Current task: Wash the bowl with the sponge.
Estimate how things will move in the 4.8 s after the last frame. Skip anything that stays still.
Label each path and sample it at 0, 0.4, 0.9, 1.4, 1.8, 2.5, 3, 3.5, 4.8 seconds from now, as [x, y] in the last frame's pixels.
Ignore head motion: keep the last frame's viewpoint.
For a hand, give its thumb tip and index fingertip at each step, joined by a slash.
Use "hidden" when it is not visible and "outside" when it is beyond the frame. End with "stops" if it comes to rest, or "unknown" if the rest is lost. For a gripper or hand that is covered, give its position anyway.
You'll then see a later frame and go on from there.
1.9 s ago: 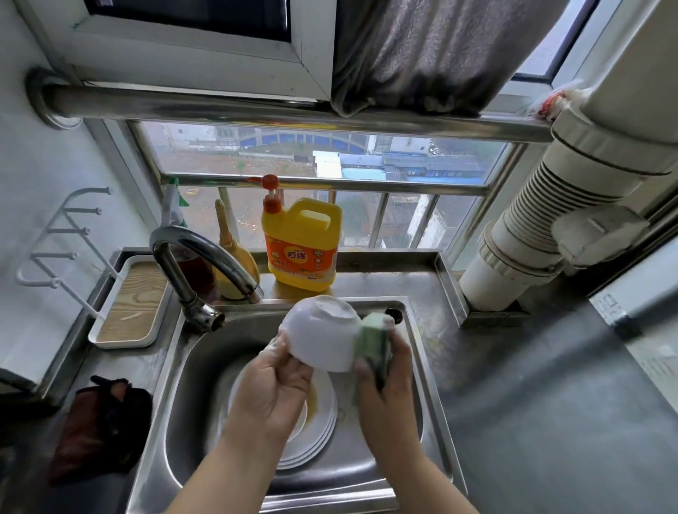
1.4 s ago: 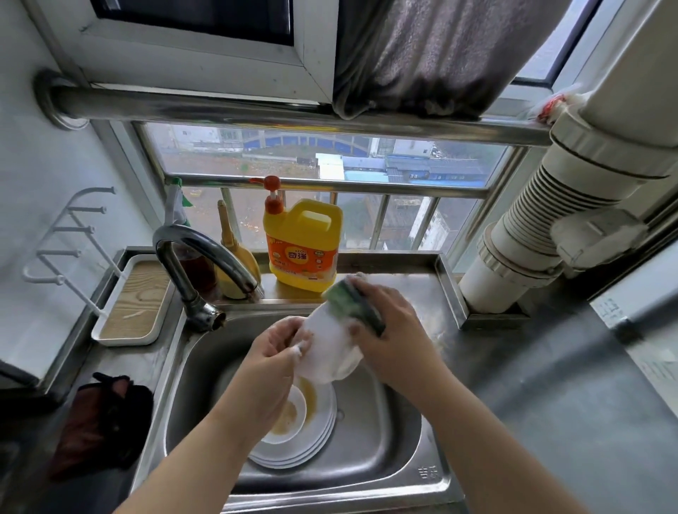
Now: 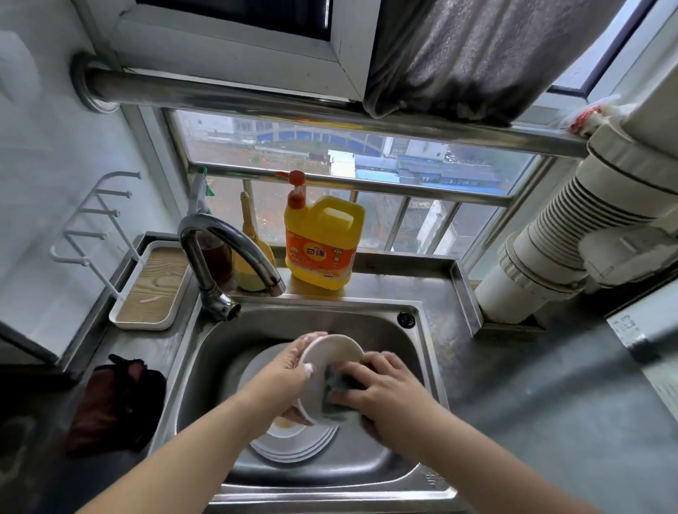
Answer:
small white bowl: [328, 376] [328, 375] [336, 342] [330, 339] [325, 396] [320, 399] [331, 390] [338, 363] [331, 361]
green sponge: [340, 390] [336, 393] [335, 376] [342, 360] [349, 369] [340, 403] [325, 420] [332, 394] [346, 358]
left hand: [314, 365]/[332, 338] [300, 380]/[329, 348] [322, 369]/[321, 318] [314, 360]/[326, 314] [299, 391]/[340, 357] [299, 396]/[327, 359] [306, 381]/[330, 363] [316, 379]/[326, 336] [313, 362]/[338, 328]
right hand: [356, 418]/[337, 407] [339, 428]/[342, 416] [327, 408]/[327, 379] [359, 387]/[341, 357] [357, 401]/[340, 396] [357, 423]/[338, 414] [313, 489]/[326, 444] [331, 427]/[329, 389] [364, 400]/[343, 371]

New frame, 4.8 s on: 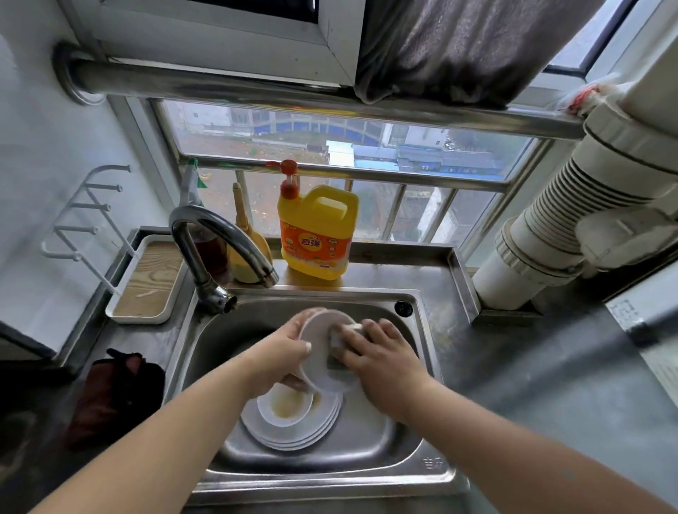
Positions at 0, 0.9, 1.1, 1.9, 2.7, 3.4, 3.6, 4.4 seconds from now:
small white bowl: [327, 350] [319, 356] [324, 353] [323, 347] [335, 327] [331, 346] [328, 355] [310, 353]
green sponge: [342, 347] [349, 400] [350, 395] [322, 322] [380, 327] [380, 335] [366, 323] [322, 306]
left hand: [309, 351]/[333, 317] [297, 324]/[305, 325] [322, 347]/[309, 309] [322, 347]/[330, 330] [310, 319]/[327, 309] [302, 340]/[311, 340] [301, 346]/[312, 346] [301, 343]/[306, 339]
right hand: [361, 388]/[340, 360] [350, 401]/[336, 356] [352, 393]/[351, 375] [316, 342]/[312, 293] [375, 322]/[381, 300] [373, 332]/[376, 310] [360, 318]/[353, 297] [319, 312]/[315, 279]

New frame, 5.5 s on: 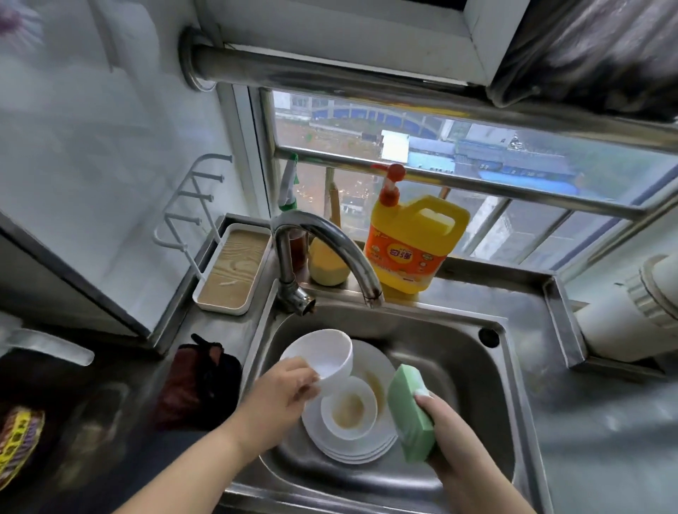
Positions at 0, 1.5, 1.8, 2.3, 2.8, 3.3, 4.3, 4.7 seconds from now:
small white bowl: [319, 360] [436, 393] stops
small white bowl: [349, 409] [349, 407] [341, 413] [355, 384] [377, 399] [376, 387] [382, 367] [388, 350]
green sponge: [410, 412] [458, 388] [420, 397] [415, 402] [390, 408] [389, 408] [381, 396] [403, 363]
left hand: [315, 383]/[313, 394] [364, 385]/[345, 372] [330, 405]/[322, 401] [333, 398]/[341, 365] [357, 376]/[367, 363] [356, 383]/[376, 368] [362, 379]/[372, 339] [369, 368]/[389, 327]
right hand: [411, 393]/[395, 388] [464, 375]/[446, 376] [424, 384]/[409, 383] [417, 391]/[406, 381] [408, 441]/[395, 426] [414, 455]/[404, 418] [392, 432]/[385, 401] [426, 378]/[411, 356]

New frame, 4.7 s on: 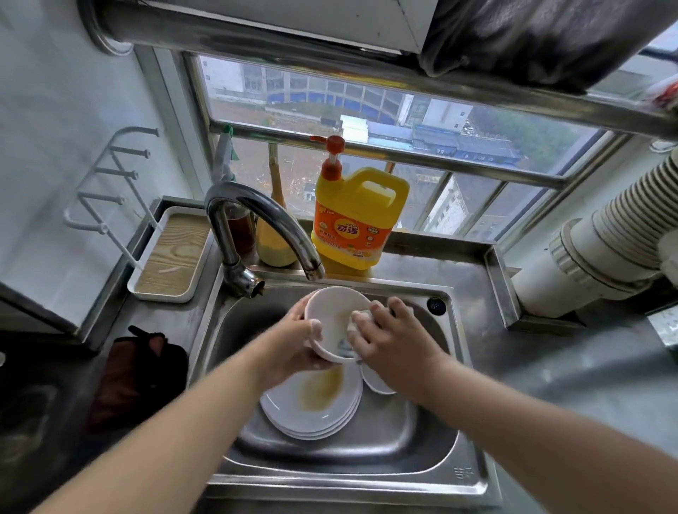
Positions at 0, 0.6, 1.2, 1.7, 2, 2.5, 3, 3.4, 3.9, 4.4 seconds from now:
small white bowl: [339, 324] [343, 371] [335, 357] [337, 343] [353, 365] [343, 357] [341, 357] [351, 331] [356, 372] [346, 331]
green sponge: [354, 336] [342, 323] [356, 365] [337, 375] [354, 310] [353, 379] [348, 387] [355, 355] [357, 319] [346, 355]
left hand: [319, 343]/[338, 302] [316, 364]/[355, 334] [308, 363]/[342, 338] [313, 348]/[328, 314] [331, 348]/[365, 330] [316, 362]/[347, 342] [318, 360]/[336, 326] [333, 351]/[338, 311] [331, 358]/[368, 334] [319, 343]/[341, 307]
right hand: [376, 348]/[362, 329] [379, 354]/[362, 356] [388, 395]/[360, 371] [348, 401]/[332, 372] [382, 339]/[361, 341] [370, 398]/[359, 376] [370, 398]/[352, 378] [374, 365]/[361, 349] [373, 345]/[355, 345] [356, 380]/[351, 354]

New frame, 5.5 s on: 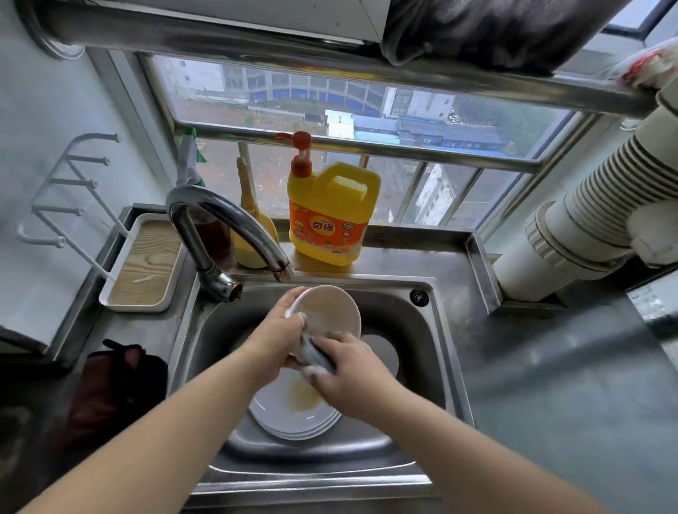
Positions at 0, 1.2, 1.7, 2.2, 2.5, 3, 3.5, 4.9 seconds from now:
small white bowl: [324, 321] [328, 334] [332, 329] [335, 321] [339, 334] [334, 326] [332, 336] [376, 361]
green sponge: [316, 355] [366, 303] [347, 285] [380, 311] [363, 331] [383, 321] [360, 310] [409, 352]
left hand: [302, 320]/[319, 290] [312, 347]/[313, 333] [327, 321]/[332, 318] [304, 307]/[327, 300] [328, 332]/[347, 324] [307, 318]/[324, 311] [313, 333]/[321, 325] [383, 375]/[384, 376]
right hand: [307, 375]/[298, 342] [353, 336]/[351, 282] [337, 300]/[341, 263] [381, 290]/[369, 283] [346, 344]/[368, 294] [371, 327]/[383, 288] [356, 317]/[364, 281] [403, 343]/[405, 331]

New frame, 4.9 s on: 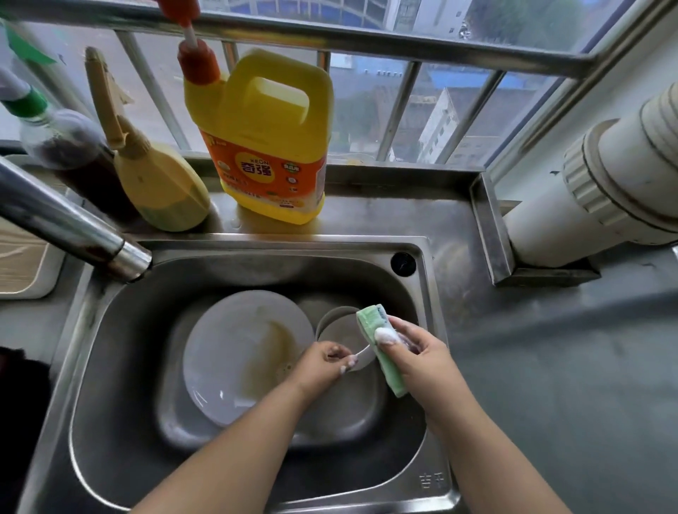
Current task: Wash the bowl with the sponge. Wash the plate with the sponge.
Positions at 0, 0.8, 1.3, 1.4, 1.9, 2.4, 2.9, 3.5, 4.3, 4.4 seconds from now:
green sponge: [382, 347] [281, 369] [281, 368] [291, 369] [334, 388] [310, 412] [186, 415] [190, 409] [216, 290] [271, 282]
white plate: [249, 358] [253, 357] [252, 356] [251, 357] [209, 377] [172, 387] [231, 378] [228, 382] [248, 420] [244, 420]
left hand: [356, 360]/[356, 362] [202, 366]/[191, 358] [194, 359]/[203, 351] [197, 357]/[203, 346] [151, 373]/[163, 355] [102, 387]/[119, 375] [185, 418]/[174, 370] [180, 446]/[181, 361] [180, 465]/[196, 376] [182, 468]/[198, 377]
right hand: [376, 334]/[379, 317] [273, 357]/[278, 344] [274, 355]/[281, 339] [284, 355]/[291, 338] [325, 375]/[332, 354] [299, 403]/[305, 380] [187, 446]/[178, 384] [201, 430]/[167, 379] [206, 319]/[217, 259] [255, 291]/[285, 245]

